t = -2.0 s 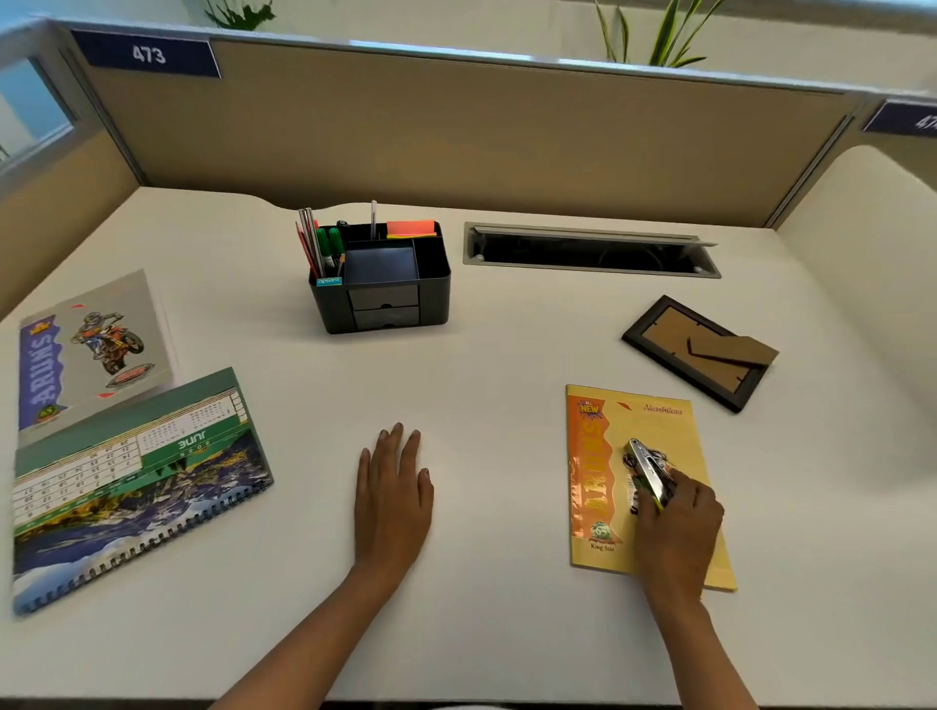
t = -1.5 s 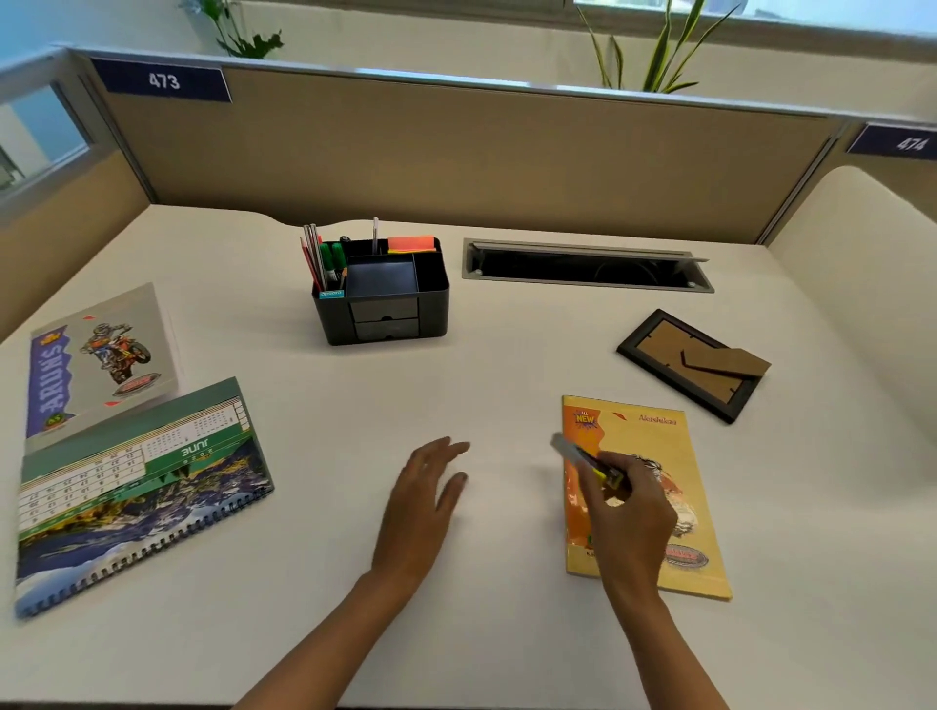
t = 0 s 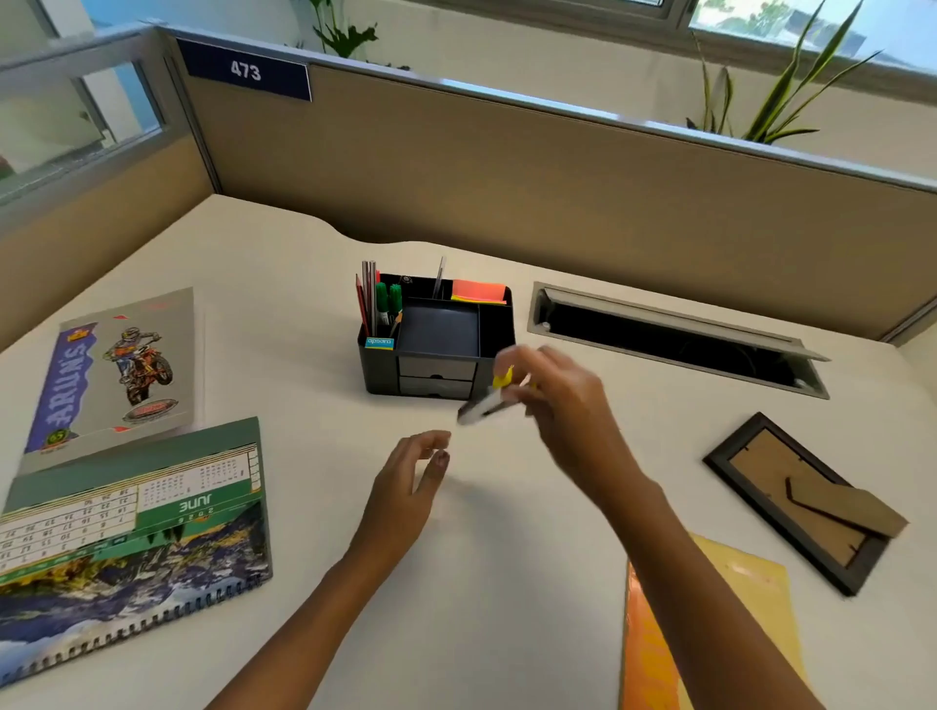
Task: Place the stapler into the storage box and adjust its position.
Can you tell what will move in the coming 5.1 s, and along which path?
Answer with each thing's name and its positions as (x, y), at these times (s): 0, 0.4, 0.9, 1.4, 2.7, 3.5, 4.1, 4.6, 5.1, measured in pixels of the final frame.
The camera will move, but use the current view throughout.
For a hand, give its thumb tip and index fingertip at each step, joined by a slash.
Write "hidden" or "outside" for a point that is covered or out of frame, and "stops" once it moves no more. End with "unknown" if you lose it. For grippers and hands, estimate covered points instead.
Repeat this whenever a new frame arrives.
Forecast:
yellow and silver stapler: (489, 401) (502, 301) (485, 315) (486, 312) (492, 315) (467, 265) (443, 237) (445, 221) (447, 220)
black desk organizer box: (438, 343) (438, 343) (438, 343) (438, 343) (437, 341) (415, 276) (399, 247) stops
left hand: (448, 455)/(454, 438) (436, 482)/(452, 448) (434, 483)/(449, 449) (434, 482)/(449, 449) (361, 340)/(369, 349) (342, 261)/(351, 269) (337, 228)/(345, 239) (340, 224)/(344, 239) (329, 217)/(320, 220)
right hand: (511, 386)/(498, 368) (514, 303)/(499, 290) (495, 312)/(484, 306) (494, 316)/(488, 300) (511, 331)/(517, 350) (486, 274)/(489, 289) (457, 243)/(461, 253) (455, 218)/(474, 224) (469, 223)/(472, 228)

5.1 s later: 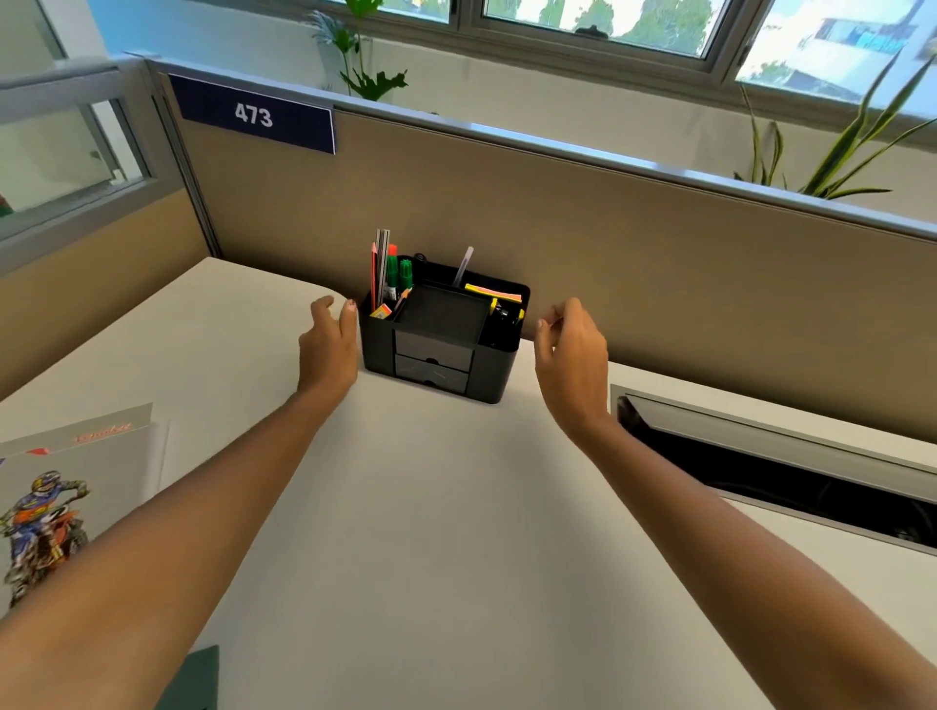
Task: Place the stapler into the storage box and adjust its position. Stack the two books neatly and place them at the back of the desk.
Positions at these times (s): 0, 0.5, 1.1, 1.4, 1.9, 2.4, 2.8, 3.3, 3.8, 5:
yellow notebook: outside outside outside outside outside outside (607, 678) outside outside (325, 708)
left hand: (349, 305)/(337, 304) (440, 532)/(441, 494) outside outside outside outside outside outside outside outside
right hand: (545, 322)/(549, 328) (583, 531)/(586, 527) outside outside outside outside outside outside outside (40, 601)/(116, 557)

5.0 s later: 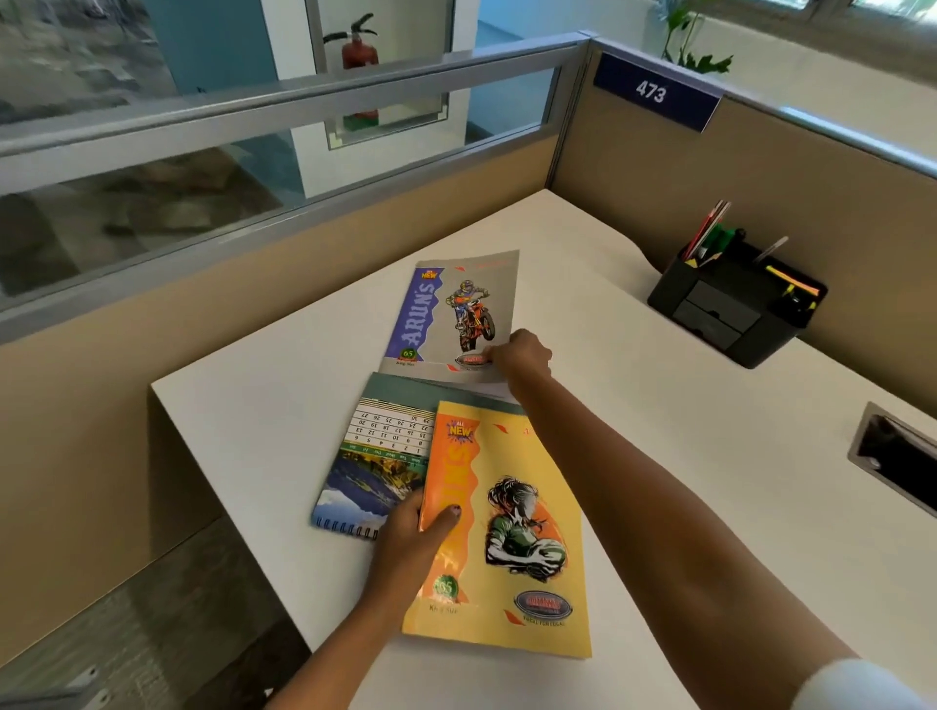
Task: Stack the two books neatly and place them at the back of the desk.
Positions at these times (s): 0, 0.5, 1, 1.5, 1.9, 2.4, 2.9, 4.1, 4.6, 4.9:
yellow notebook: (498, 524) (501, 523) (501, 524) (502, 535) (416, 599) (408, 594) (655, 445) hidden hidden hidden
grey notebook with motorbike cover: (455, 318) (473, 320) (546, 299) (643, 404) (526, 536) (512, 547) (629, 616) outside outside outside
left hand: (455, 506)/(459, 494) (455, 506)/(459, 494) (454, 507)/(457, 494) (456, 502)/(458, 488) (434, 485)/(453, 500) (456, 504)/(458, 495) (540, 562)/(549, 540) (710, 652)/(714, 624) (677, 635)/(671, 572) (582, 649)/(577, 588)
right hand: (477, 344)/(500, 344) (507, 348)/(515, 343) (582, 355)/(589, 348) (728, 477)/(733, 468) (596, 581)/(599, 578) (564, 603)/(602, 580) (669, 630)/(677, 613) outside outside outside

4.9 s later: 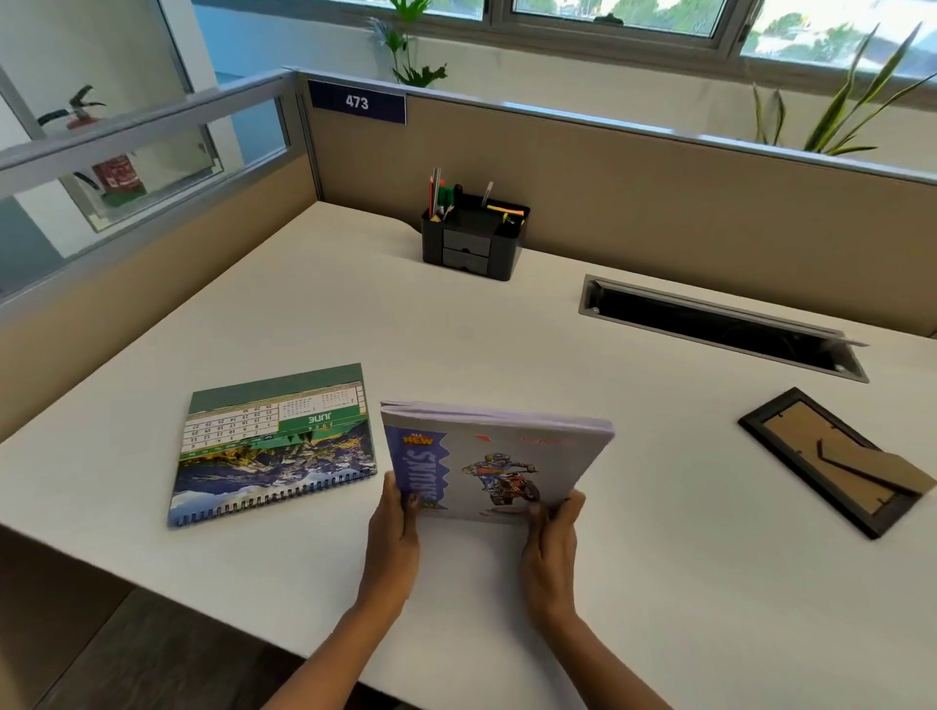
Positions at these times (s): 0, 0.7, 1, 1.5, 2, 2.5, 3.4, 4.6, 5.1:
black desk organizer box: (471, 237) (471, 237) (471, 237) (471, 237) (471, 237) (466, 221) (452, 213) (455, 227) (455, 227)
grey notebook with motorbike cover: (489, 464) (493, 432) (516, 393) (570, 318) (580, 265) (569, 272) (534, 266) (535, 258) (540, 257)
left hand: (413, 491)/(403, 458) (414, 483)/(414, 459) (433, 436)/(441, 422) (474, 344)/(489, 344) (521, 324)/(518, 288) (501, 285)/(503, 256) (476, 232)/(481, 221) (507, 265)/(495, 233) (515, 306)/(509, 280)
right hand: (542, 502)/(545, 496) (539, 495)/(544, 482) (550, 472)/(559, 451) (593, 390)/(606, 369) (603, 320)/(609, 305) (596, 319)/(602, 308) (560, 303)/(566, 296) (563, 295)/(581, 286) (551, 318)/(559, 302)

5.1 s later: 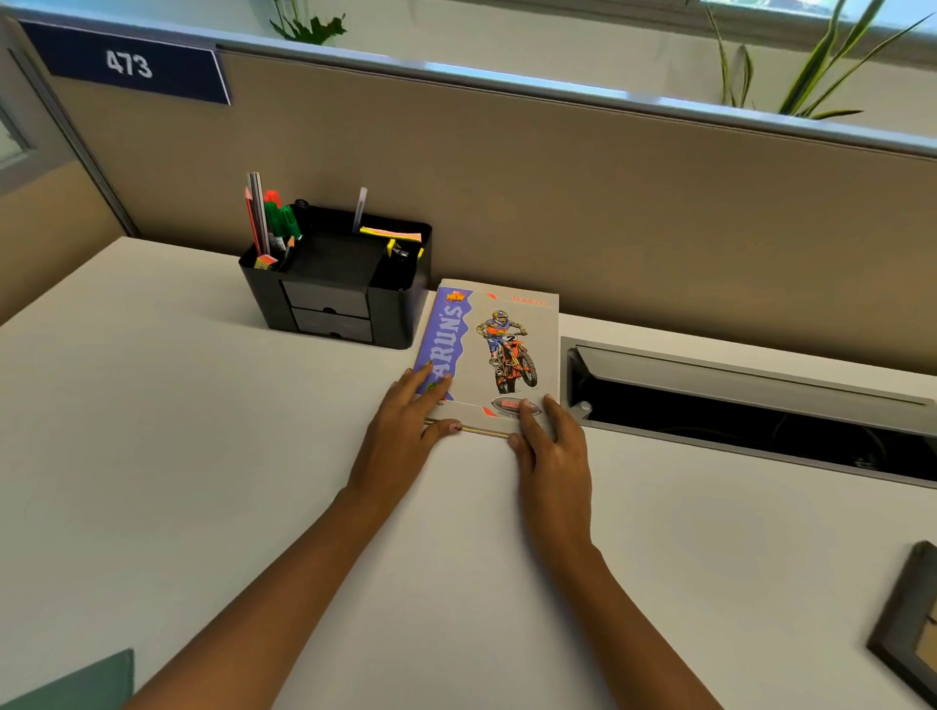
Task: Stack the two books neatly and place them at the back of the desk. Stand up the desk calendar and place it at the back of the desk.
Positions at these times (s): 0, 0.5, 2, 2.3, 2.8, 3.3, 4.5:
grey notebook with motorbike cover: (489, 354) (494, 351) (483, 388) stops
spiral desk calendar: (80, 688) (80, 688) (80, 688) (80, 688) (112, 695) (130, 705) outside
left hand: (455, 422)/(441, 370) (465, 420)/(446, 371) outside outside outside outside unknown
right hand: (516, 438)/(526, 405) (520, 432)/(536, 395) outside outside outside outside outside

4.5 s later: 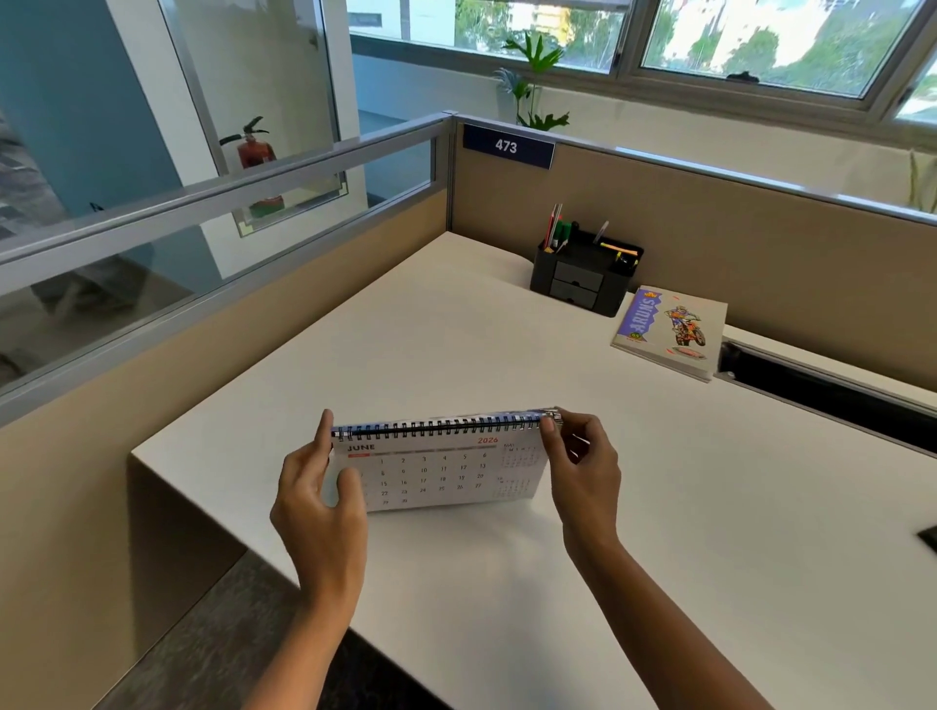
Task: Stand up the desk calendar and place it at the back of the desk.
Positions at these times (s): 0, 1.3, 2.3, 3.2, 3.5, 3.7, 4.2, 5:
spiral desk calendar: (442, 461) (450, 464) (448, 479) (462, 471) (471, 471) (499, 473) (633, 497) (647, 508)
left hand: (340, 464)/(329, 408) (347, 467)/(371, 455) (359, 490)/(385, 478) (370, 486)/(388, 465) (380, 486)/(400, 468) (404, 489)/(423, 467) (537, 473)/(555, 459) (566, 476)/(595, 475)
right hand: (549, 416)/(550, 417) (535, 456)/(541, 457) (521, 512)/(529, 478) (555, 507)/(553, 487) (569, 506)/(561, 491) (597, 515)/(589, 497) (734, 562)/(733, 534) (752, 561)/(759, 541)

